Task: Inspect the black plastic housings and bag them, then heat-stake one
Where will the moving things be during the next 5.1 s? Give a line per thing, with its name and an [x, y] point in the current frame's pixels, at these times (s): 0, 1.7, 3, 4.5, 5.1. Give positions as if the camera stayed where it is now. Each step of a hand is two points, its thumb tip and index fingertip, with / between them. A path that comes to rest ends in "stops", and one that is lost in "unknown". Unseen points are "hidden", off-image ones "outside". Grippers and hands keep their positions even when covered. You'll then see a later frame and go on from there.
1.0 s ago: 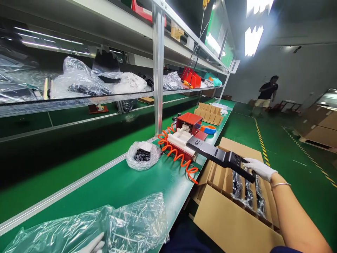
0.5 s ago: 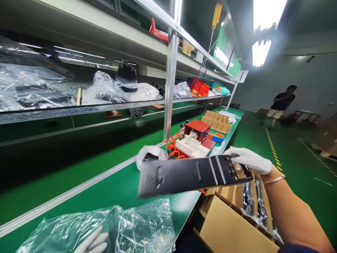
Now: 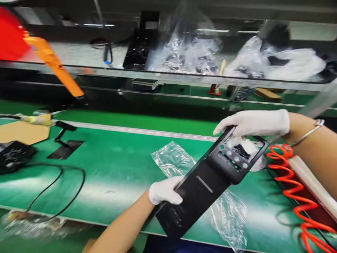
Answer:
long black plastic housing: [210, 183] [173, 140] [181, 131] [156, 151] [160, 158]
right hand: [231, 134]/[215, 135] [187, 162]/[184, 153] [189, 163]/[193, 152] [180, 188]/[177, 164] [180, 199]/[173, 173]

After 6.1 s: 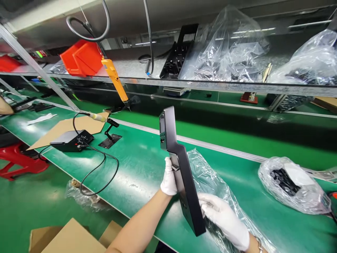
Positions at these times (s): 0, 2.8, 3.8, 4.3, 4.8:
long black plastic housing: [182, 169] [174, 158] [186, 162] [204, 171] [230, 212]
left hand: [169, 152]/[180, 161] [161, 151]/[176, 153] [178, 159]/[179, 153] [193, 175]/[185, 170] [198, 194]/[186, 183]
right hand: [203, 207]/[191, 198] [239, 192]/[229, 190] [239, 200]/[222, 198] [260, 201]/[239, 195] [315, 236]/[282, 234]

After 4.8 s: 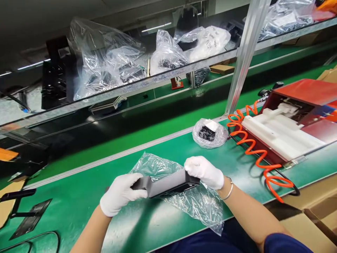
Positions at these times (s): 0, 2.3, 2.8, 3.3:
long black plastic housing: [164, 185] [161, 162] [159, 163] [184, 135]
long clear plastic bag: [179, 193] [179, 193] [179, 193] [189, 186]
left hand: [148, 189]/[135, 189] [107, 176]/[117, 172] [95, 171]/[109, 178] [143, 163]/[139, 166]

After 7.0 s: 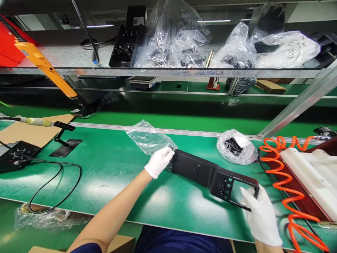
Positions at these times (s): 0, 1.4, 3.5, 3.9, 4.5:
long black plastic housing: [206, 176] [197, 165] [175, 172] [178, 167] [183, 171]
long clear plastic bag: [151, 141] [157, 138] [172, 170] [180, 166] [184, 170]
left hand: [171, 151]/[169, 156] [176, 157]/[175, 162] [162, 154]/[163, 152] [165, 158]/[163, 148] [166, 170]/[171, 160]
right hand: [240, 187]/[248, 186] [226, 185]/[233, 184] [180, 196]/[174, 192] unknown

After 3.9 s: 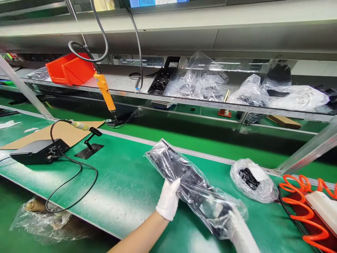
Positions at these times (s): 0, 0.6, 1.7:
long black plastic housing: [192, 190] [198, 195] [197, 194]
long clear plastic bag: [194, 190] [199, 195] [199, 195]
left hand: [182, 178]/[177, 167] [183, 190]/[187, 181] [182, 187]/[184, 184]

